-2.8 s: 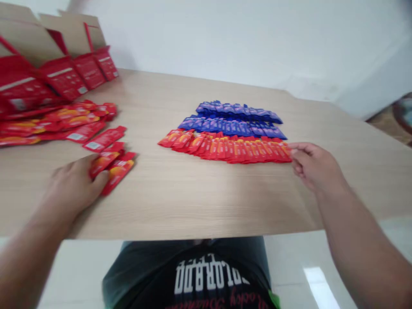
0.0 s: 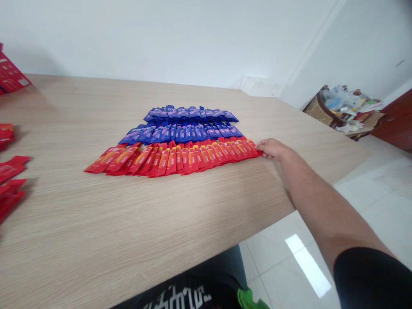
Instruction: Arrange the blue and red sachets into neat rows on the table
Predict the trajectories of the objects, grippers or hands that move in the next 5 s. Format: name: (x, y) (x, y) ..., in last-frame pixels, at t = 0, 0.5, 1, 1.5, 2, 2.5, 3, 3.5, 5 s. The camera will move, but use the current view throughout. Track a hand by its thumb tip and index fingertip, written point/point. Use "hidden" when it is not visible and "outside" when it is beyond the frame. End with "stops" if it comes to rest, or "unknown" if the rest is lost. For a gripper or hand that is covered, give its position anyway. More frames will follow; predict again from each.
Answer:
red sachet: hidden hidden hidden (47, 220) (66, 193) (181, 148) (183, 157) (189, 155) (191, 158)
red sachet: hidden hidden hidden hidden (17, 238) (17, 236) (16, 238) (23, 241) (9, 248)
red sachet: hidden hidden (21, 217) (18, 213) (9, 220) (7, 225) (5, 228) (14, 231) outside
right hand: (254, 149)/(256, 150) (253, 149)/(253, 151) (228, 170)/(226, 165) (61, 227)/(72, 204) (81, 199)/(83, 201) (190, 151)/(194, 154) (194, 155)/(199, 151) (191, 138)/(193, 133) (191, 142)/(192, 144)

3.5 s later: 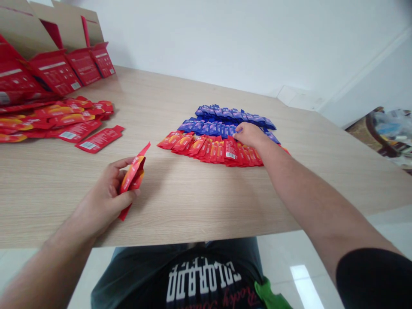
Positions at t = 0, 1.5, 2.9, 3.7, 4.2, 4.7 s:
red sachet: (231, 149) (233, 153) (251, 137) (233, 151) stops
red sachet: (136, 179) (129, 182) (131, 181) (135, 182) (135, 183) (199, 194)
red sachet: (133, 171) (126, 170) (128, 170) (130, 173) (130, 174) (197, 172)
left hand: (143, 189)/(135, 160) (141, 188)/(129, 161) (141, 191)/(131, 161) (142, 190)/(134, 160) (142, 190)/(133, 160) (202, 192)/(191, 162)
right hand: (235, 135)/(236, 131) (233, 138)/(234, 141) (265, 139)/(264, 142) (239, 155)/(245, 159) (241, 152)/(252, 163) (200, 196)/(197, 182)

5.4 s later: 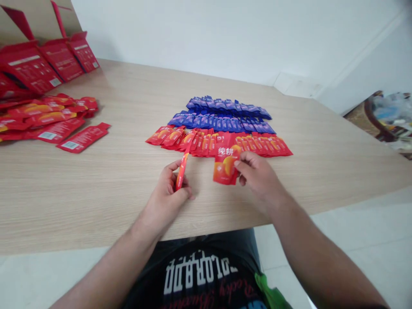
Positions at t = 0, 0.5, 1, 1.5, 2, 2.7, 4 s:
red sachet: (227, 163) (242, 143) (241, 146) stops
red sachet: (183, 168) (184, 171) (185, 171) (218, 175) (269, 136) (261, 140) (253, 146)
left hand: (192, 189)/(184, 163) (192, 189)/(185, 163) (193, 189)/(186, 164) (210, 191)/(206, 161) (202, 203)/(200, 175) (202, 201)/(200, 176) (201, 202)/(201, 179)
right hand: (233, 163)/(237, 167) (249, 141)/(250, 143) (253, 142)/(256, 141) (214, 183)/(219, 192) (274, 136)/(276, 139) (260, 137)/(264, 138) (256, 153)/(256, 155)

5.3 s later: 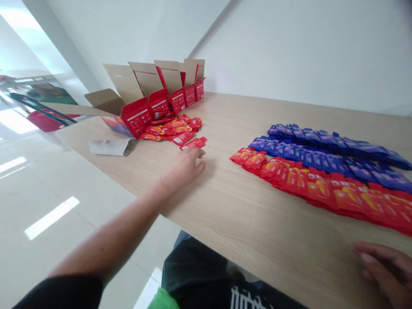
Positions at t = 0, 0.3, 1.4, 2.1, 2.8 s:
red sachet: (194, 144) (197, 144) (200, 157) (306, 248) outside
red sachet: (183, 138) (183, 145) (181, 169) (259, 263) (249, 241)
left hand: (204, 165)/(205, 158) (200, 146)/(189, 136) (197, 164)/(193, 156) (287, 230)/(284, 232) (267, 211)/(254, 214)

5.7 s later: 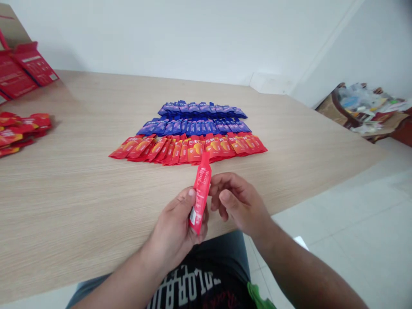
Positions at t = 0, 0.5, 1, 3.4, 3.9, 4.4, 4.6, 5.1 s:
red sachet: (201, 196) (242, 183) (256, 139) hidden hidden (212, 152) stops
red sachet: hidden hidden hidden hidden hidden (55, 203) (55, 203) (71, 186)
bunch of red sachets: hidden hidden hidden (1, 136) (39, 164) (91, 233) (82, 240) (79, 237)
red sachet: hidden hidden hidden hidden hidden (96, 246) (87, 254) (72, 259)
left hand: (203, 190)/(204, 206) (219, 219)/(220, 227) (161, 213)/(159, 223) (8, 148)/(9, 136) (28, 171)/(40, 165) (74, 235)/(99, 221) (69, 239)/(95, 225) (54, 245)/(86, 225)
right hand: (216, 193)/(210, 189) (251, 175)/(251, 181) (255, 134)/(261, 137) unknown

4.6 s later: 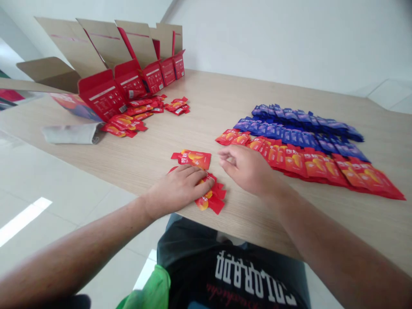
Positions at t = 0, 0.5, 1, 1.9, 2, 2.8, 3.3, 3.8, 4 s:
red sachet: (193, 159) (198, 150) (314, 138) (282, 156) (281, 155) (277, 154) stops
bunch of red sachets: (207, 191) (204, 188) (203, 182) (204, 183) (204, 183) (205, 183) (216, 173) (219, 165) (221, 163)
red sachet: (209, 202) (201, 200) (201, 195) (201, 196) (200, 196) (202, 195) (214, 182) (217, 178) (218, 178)
left hand: (202, 186)/(213, 185) (192, 185)/(209, 182) (190, 183)/(211, 177) (193, 185)/(212, 178) (193, 185)/(212, 178) (196, 184)/(212, 179) (213, 194)/(221, 163) (215, 187)/(219, 165) (214, 188)/(216, 163)
right hand: (221, 162)/(218, 155) (200, 146)/(204, 149) (318, 142)/(320, 146) (293, 156)/(297, 153) (287, 161)/(292, 155) (274, 163)/(275, 159) (246, 188)/(243, 178) (227, 180)/(228, 169) (234, 179)/(232, 167)

